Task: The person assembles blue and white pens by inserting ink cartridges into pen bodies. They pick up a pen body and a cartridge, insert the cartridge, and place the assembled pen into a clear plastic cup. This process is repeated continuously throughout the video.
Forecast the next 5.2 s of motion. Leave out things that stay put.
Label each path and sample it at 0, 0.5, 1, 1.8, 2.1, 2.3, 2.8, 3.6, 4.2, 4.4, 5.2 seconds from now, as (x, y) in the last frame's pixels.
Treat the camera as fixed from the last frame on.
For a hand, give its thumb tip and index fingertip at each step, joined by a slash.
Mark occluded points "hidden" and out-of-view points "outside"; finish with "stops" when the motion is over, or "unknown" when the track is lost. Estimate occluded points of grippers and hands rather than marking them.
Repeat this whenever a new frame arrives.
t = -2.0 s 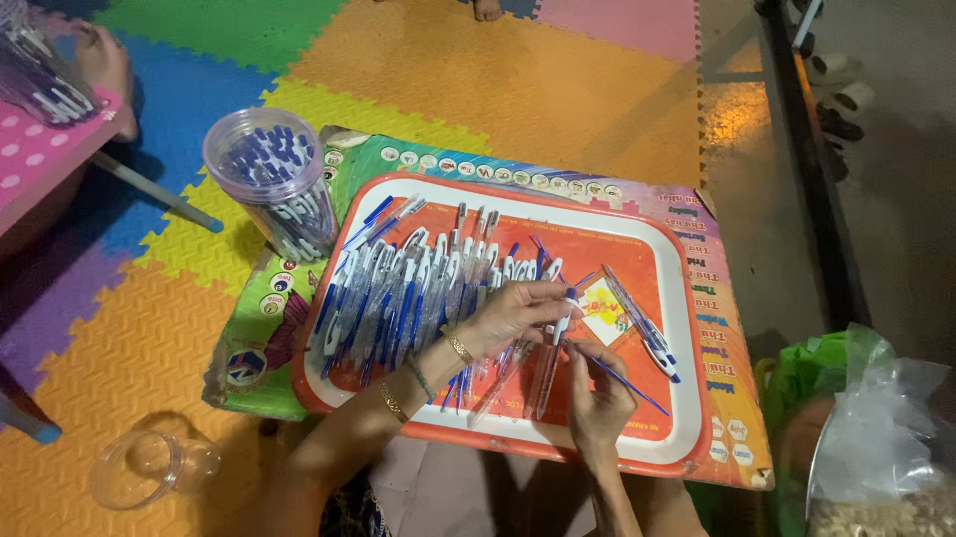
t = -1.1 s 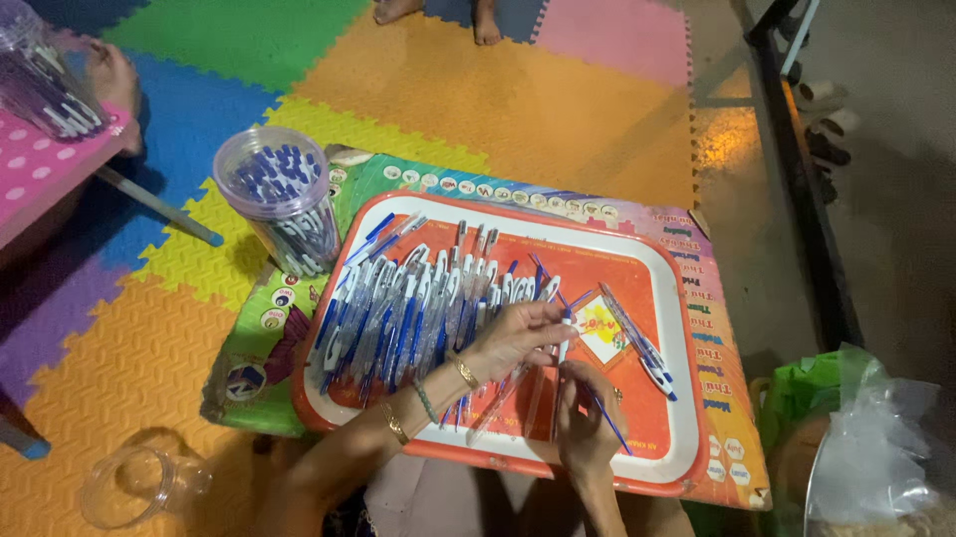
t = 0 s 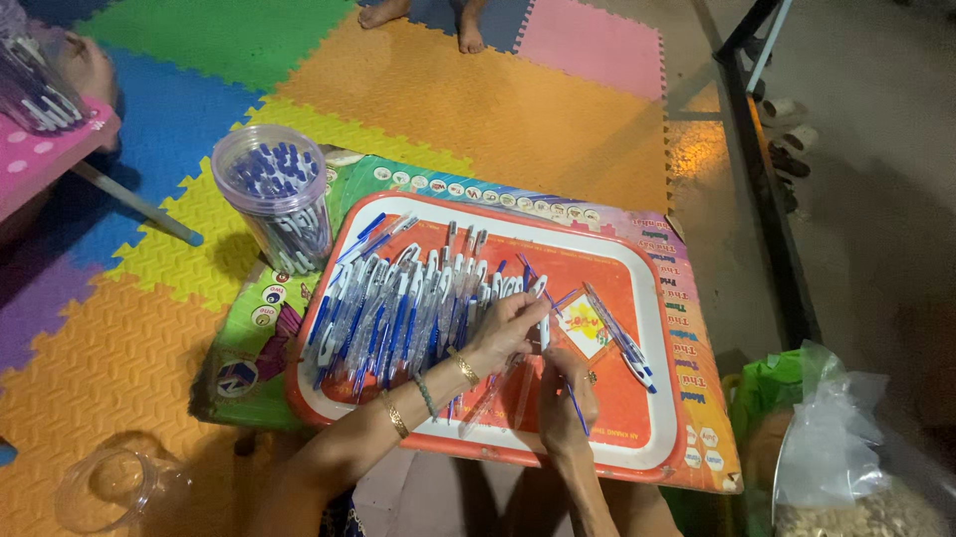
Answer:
clear pen with white clip: (544, 346) (533, 358) (537, 357) (555, 355) (556, 347) (557, 347) (559, 350) (593, 351) (629, 373) (564, 369) (570, 385)
thin blue ink cartridge: (575, 403) (554, 353) (592, 312) stops
left hand: (550, 305)/(553, 314) (544, 295)/(552, 306) (550, 306)/(557, 312) (551, 305)/(557, 308) (549, 307)/(556, 310) (552, 311)/(558, 312) (555, 312)/(552, 317) (520, 303)/(521, 297) (500, 307)/(529, 321) (526, 324)/(540, 332) (529, 328)/(554, 326)
right hand: (554, 361)/(552, 357) (562, 382)/(579, 365) (541, 352)/(534, 349) (549, 359)/(544, 346) (554, 357)/(548, 346) (553, 358)/(547, 349) (556, 359)/(551, 352) (604, 358)/(592, 363) (634, 392)/(631, 376) (564, 370)/(578, 370) (638, 372)/(642, 381)

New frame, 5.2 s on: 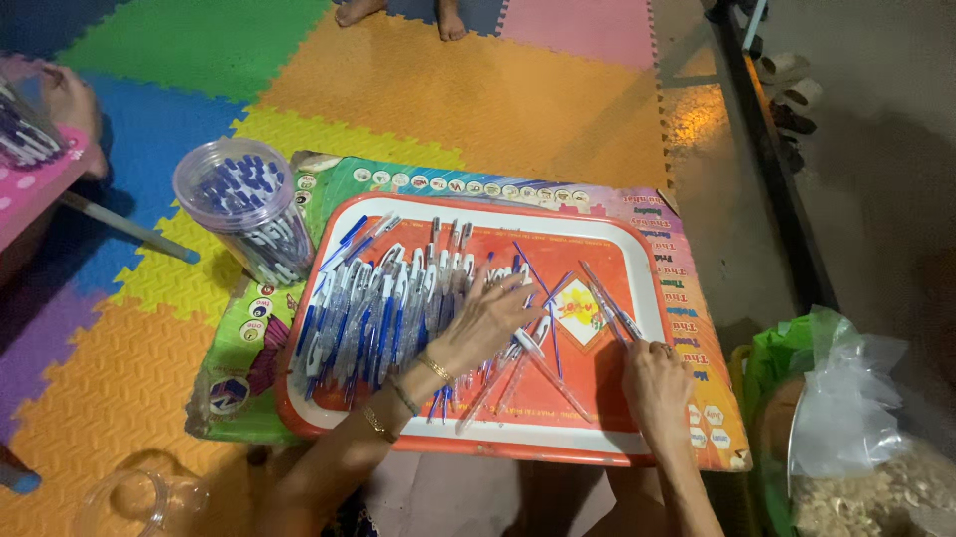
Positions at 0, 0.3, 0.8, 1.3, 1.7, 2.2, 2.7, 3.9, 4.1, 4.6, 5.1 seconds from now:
clear pen with white clip: (624, 324) (609, 340) (567, 316) (550, 342) (544, 331) (544, 332) (531, 323) (529, 330) (526, 328) (546, 360) (587, 347)
left hand: (517, 319)/(541, 315) (566, 337)/(580, 320) (564, 338)/(566, 332) (538, 306)/(549, 280) (535, 300)/(544, 300) (535, 300)/(548, 295) (530, 282)/(536, 285) (531, 294)/(532, 306) (529, 293)/(529, 300) (482, 248)/(477, 242) (526, 322)/(532, 317)
right hand: (634, 353)/(640, 361) (617, 349)/(616, 330) (572, 317)/(566, 303) (548, 338)/(536, 314) (549, 341)/(538, 321) (548, 344)/(545, 312) (536, 328)/(529, 312) (534, 342)/(530, 321) (534, 341)/(526, 322) (552, 366)/(548, 351) (593, 350)/(589, 344)

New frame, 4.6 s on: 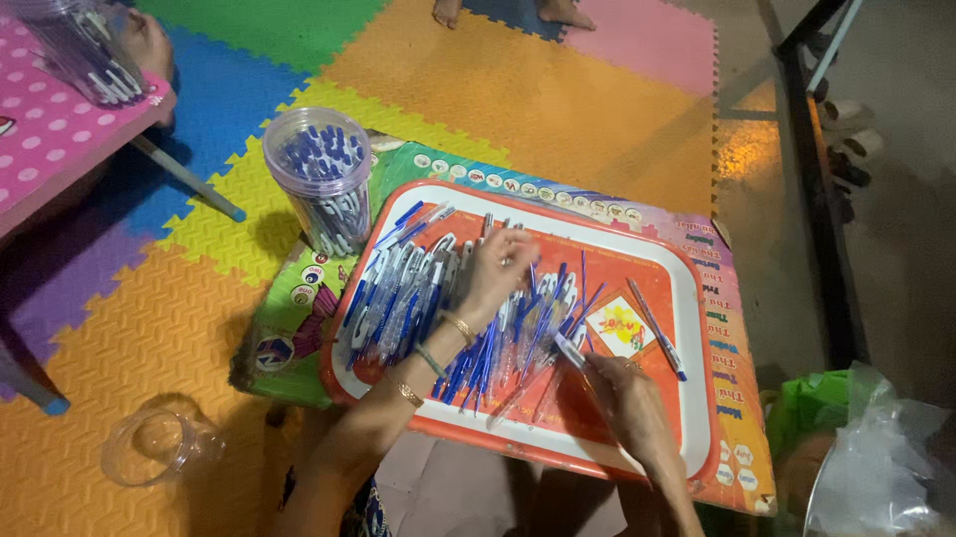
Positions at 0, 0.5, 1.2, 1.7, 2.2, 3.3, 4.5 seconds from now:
clear pen with white clip: (584, 368) (630, 362) (623, 382) (623, 382) (627, 362) hidden (662, 346)
clear pen with blue tip: (656, 328) (656, 328) (652, 320) (627, 342) (572, 287) (585, 338) (592, 353)
thin blue ink cartridge: hidden hidden hidden hidden hidden (686, 353) (670, 396)
left hand: (538, 248)/(532, 241) (567, 328)/(573, 324) (551, 315)/(551, 323) (594, 331)/(618, 307) (580, 290)/(583, 273) (586, 334)/(600, 315) (587, 347)/(606, 320)
right hand: (589, 376)/(585, 360) (635, 366)/(630, 360) (645, 347)/(646, 337) (641, 366)/(635, 335) (609, 378)/(609, 344) (621, 334)/(627, 330) (617, 354)/(631, 354)

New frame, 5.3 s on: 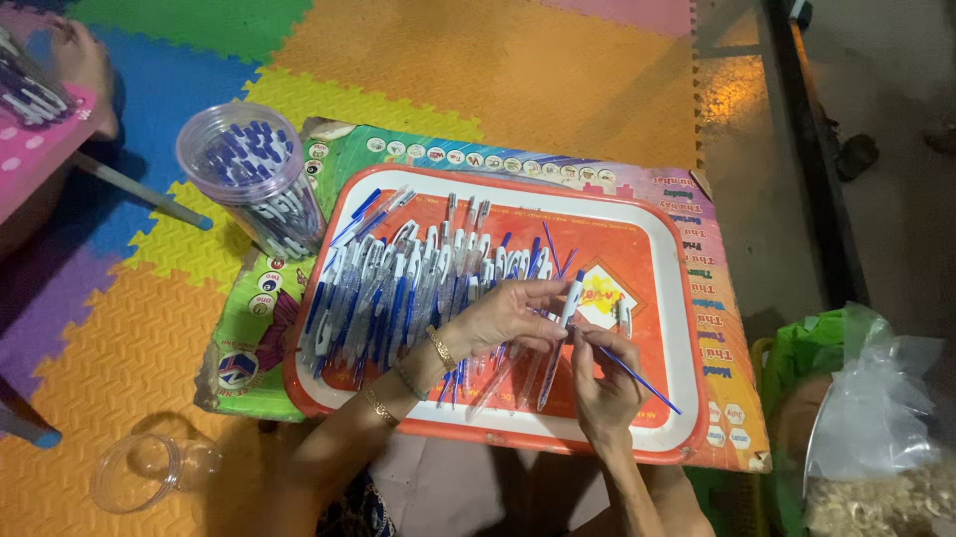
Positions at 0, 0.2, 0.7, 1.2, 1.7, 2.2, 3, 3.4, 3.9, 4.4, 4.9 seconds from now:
clear pen with blue tip: (560, 339) (562, 340) (563, 340) (568, 336) (554, 337) (565, 319) (553, 321) (554, 324) (549, 343) (551, 337) (554, 334)
thin blue ink cartridge: (636, 377) (638, 381) (628, 393) (621, 392) (610, 371) (611, 369) (610, 366) (610, 359) (630, 361) (613, 364) (626, 366)
left hand: (562, 334)/(579, 288) (563, 335)/(580, 294) (565, 337)/(577, 302) (573, 337)/(572, 301) (567, 312)/(567, 298) (570, 311)/(570, 297) (551, 275)/(556, 282) (554, 277)/(550, 288) (548, 271)/(562, 278) (543, 273)/(557, 273) (554, 281)/(564, 280)
right hand: (580, 340)/(591, 336) (581, 340)/(594, 335) (578, 345)/(590, 338) (581, 331)/(585, 337) (576, 331)/(577, 332) (578, 324)/(576, 327) (570, 336)/(571, 332) (570, 334)/(570, 330) (576, 333)/(580, 328) (564, 335)/(571, 333) (573, 335)/(580, 333)

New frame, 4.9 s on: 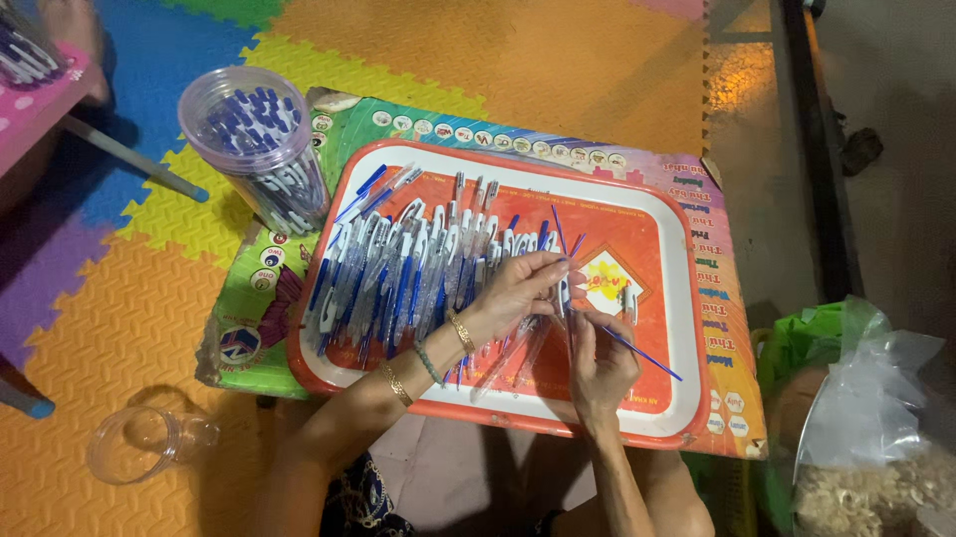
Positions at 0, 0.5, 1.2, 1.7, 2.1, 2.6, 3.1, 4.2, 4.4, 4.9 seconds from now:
thin blue ink cartridge: (638, 351) (638, 353) (633, 321) (645, 341) (638, 353) (600, 376) (604, 364) (635, 340) stops
left hand: (570, 263)/(578, 263) (573, 266)/(574, 267) (580, 276)/(572, 274) (574, 273)/(586, 271) (575, 274)/(584, 268) (576, 280)/(576, 279) (567, 273)/(562, 275) (553, 258)/(559, 252) (559, 265)/(572, 263) (556, 265)/(563, 266)
right hand: (585, 318)/(593, 316) (583, 315)/(592, 315) (581, 313)/(588, 309) (579, 321)/(590, 318) (575, 323)/(583, 321) (568, 327)/(568, 328) (575, 322)/(574, 319) (576, 318)/(582, 316) (577, 321)/(584, 318) (576, 328)/(583, 326)

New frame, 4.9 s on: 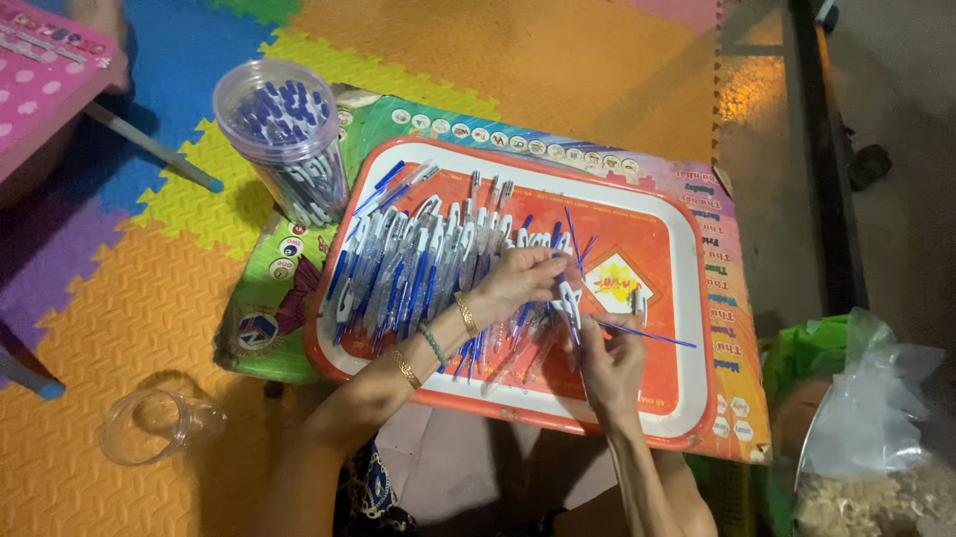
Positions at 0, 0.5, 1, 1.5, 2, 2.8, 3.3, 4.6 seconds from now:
clear pen with blue tip: (572, 313) (566, 307) (571, 313) (603, 335) (605, 300) (612, 306) hidden (550, 332)
thin blue ink cartridge: (647, 334) (640, 329) (639, 309) (638, 291) (666, 297) (630, 346) (608, 357) hidden
left hand: (569, 259)/(574, 261) (568, 253)/(556, 260) (547, 253)/(549, 237) (567, 326)/(597, 320) (583, 281)/(577, 276) (575, 265)/(569, 262) (584, 280)/(593, 277) (300, 168)/(115, 46)
right hand: (586, 321)/(592, 320) (576, 312)/(583, 311) (589, 320)/(586, 318) (588, 302)/(582, 302) (616, 284)/(617, 292) (624, 337)/(618, 319) (623, 325)/(605, 303) (591, 323)/(588, 317)

